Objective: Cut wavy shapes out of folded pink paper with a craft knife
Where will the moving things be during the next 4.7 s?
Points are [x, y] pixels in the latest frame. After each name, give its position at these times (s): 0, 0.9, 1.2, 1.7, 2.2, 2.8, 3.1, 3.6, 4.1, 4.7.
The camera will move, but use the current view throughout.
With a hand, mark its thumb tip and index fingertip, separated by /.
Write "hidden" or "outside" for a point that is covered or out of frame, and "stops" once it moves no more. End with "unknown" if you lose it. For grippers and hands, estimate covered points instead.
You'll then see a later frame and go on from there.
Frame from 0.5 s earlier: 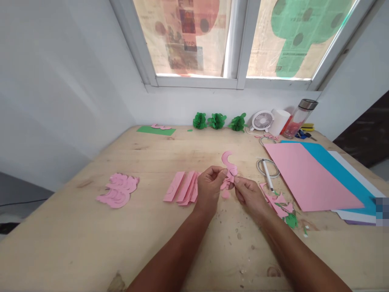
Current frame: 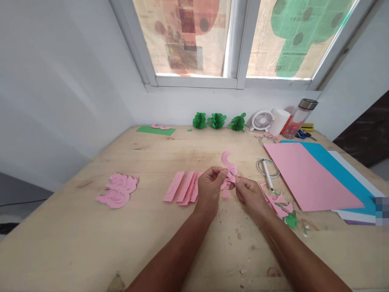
pink wavy paper cutout: [229, 173] [229, 173] [228, 173] [229, 172] [229, 172] [228, 174] [231, 175] [232, 175] [231, 175] [232, 181]
right hand: [234, 178]/[234, 191] [234, 178]/[233, 192] [234, 178]/[233, 192] [234, 179]/[236, 193] [234, 179]/[230, 190] [243, 173]/[240, 177] [239, 176]/[239, 180] [238, 177]/[239, 181] [241, 174]/[241, 180] [236, 179]/[239, 185]

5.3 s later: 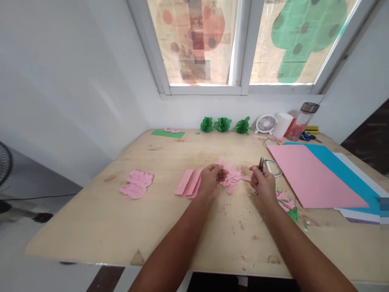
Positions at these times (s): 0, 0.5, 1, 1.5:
pink wavy paper cutout: [231, 176] [238, 177] [222, 177] [235, 182]
small dark craft knife: [261, 166] [265, 166] [270, 166] [270, 165]
left hand: [224, 167]/[222, 169] [231, 177]/[231, 179] [248, 181]/[247, 183] [243, 168]/[244, 171]
right hand: [252, 166]/[252, 170] [258, 165]/[256, 169] [262, 165]/[260, 168] [262, 165]/[259, 168]

